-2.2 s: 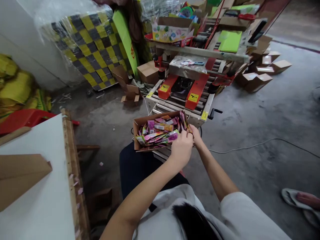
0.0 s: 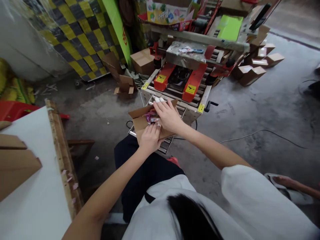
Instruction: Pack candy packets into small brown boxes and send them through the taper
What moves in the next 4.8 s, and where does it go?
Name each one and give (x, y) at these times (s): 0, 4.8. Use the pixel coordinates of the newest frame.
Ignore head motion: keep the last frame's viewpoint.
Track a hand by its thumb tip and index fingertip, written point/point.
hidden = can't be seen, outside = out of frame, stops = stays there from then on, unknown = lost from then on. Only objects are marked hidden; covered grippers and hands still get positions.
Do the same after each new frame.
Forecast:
small brown cardboard box of candy: (14, 167) (155, 125)
right hand: (158, 116)/(153, 102) (183, 133)/(180, 135)

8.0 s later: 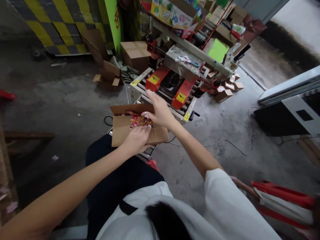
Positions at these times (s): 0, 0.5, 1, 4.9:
left hand: (149, 145)/(150, 127) (150, 144)/(150, 134) (138, 141)/(140, 114) (177, 130)/(177, 125)
right hand: (143, 114)/(143, 98) (147, 134)/(143, 128) (147, 128)/(144, 122) unknown

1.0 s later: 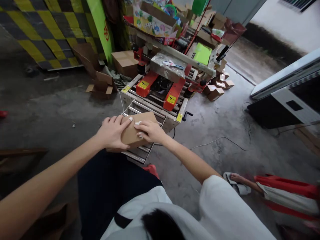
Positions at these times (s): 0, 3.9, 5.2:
left hand: (130, 147)/(131, 120) (168, 132)/(167, 127) (139, 126)/(137, 131)

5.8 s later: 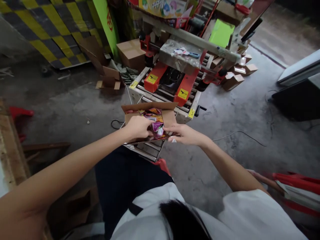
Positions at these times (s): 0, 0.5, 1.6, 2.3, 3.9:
left hand: (153, 135)/(150, 128) (151, 123)/(152, 117) (158, 140)/(155, 122) (145, 138)/(145, 110) outside
right hand: (166, 141)/(161, 132) (160, 124)/(166, 126) (148, 111)/(149, 99) (150, 124)/(150, 118) (158, 148)/(157, 143)

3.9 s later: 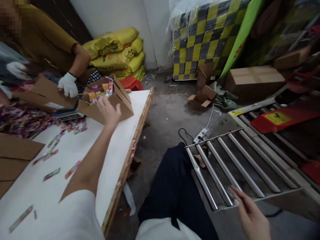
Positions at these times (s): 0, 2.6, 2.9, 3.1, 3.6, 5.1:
small brown cardboard box of candy: (106, 100) (259, 172) (237, 162) (239, 167) (236, 166) (243, 167)
right hand: (233, 198)/(230, 189) (254, 185)/(255, 183) (266, 219)/(261, 203) (260, 194)/(258, 185) (244, 170)/(244, 157) (265, 172)/(263, 159)

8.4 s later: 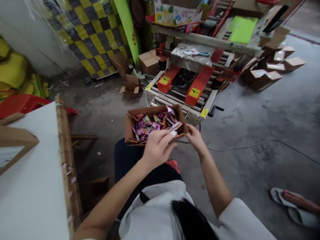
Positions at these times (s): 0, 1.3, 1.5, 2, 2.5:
left hand: (169, 141)/(168, 133) (146, 134)/(150, 124) (156, 140)/(157, 126) (162, 140)/(156, 126) (160, 140)/(157, 127)
right hand: (184, 128)/(183, 122) (161, 131)/(157, 122) (160, 128)/(157, 123) (157, 114)/(155, 106) (159, 132)/(156, 122)

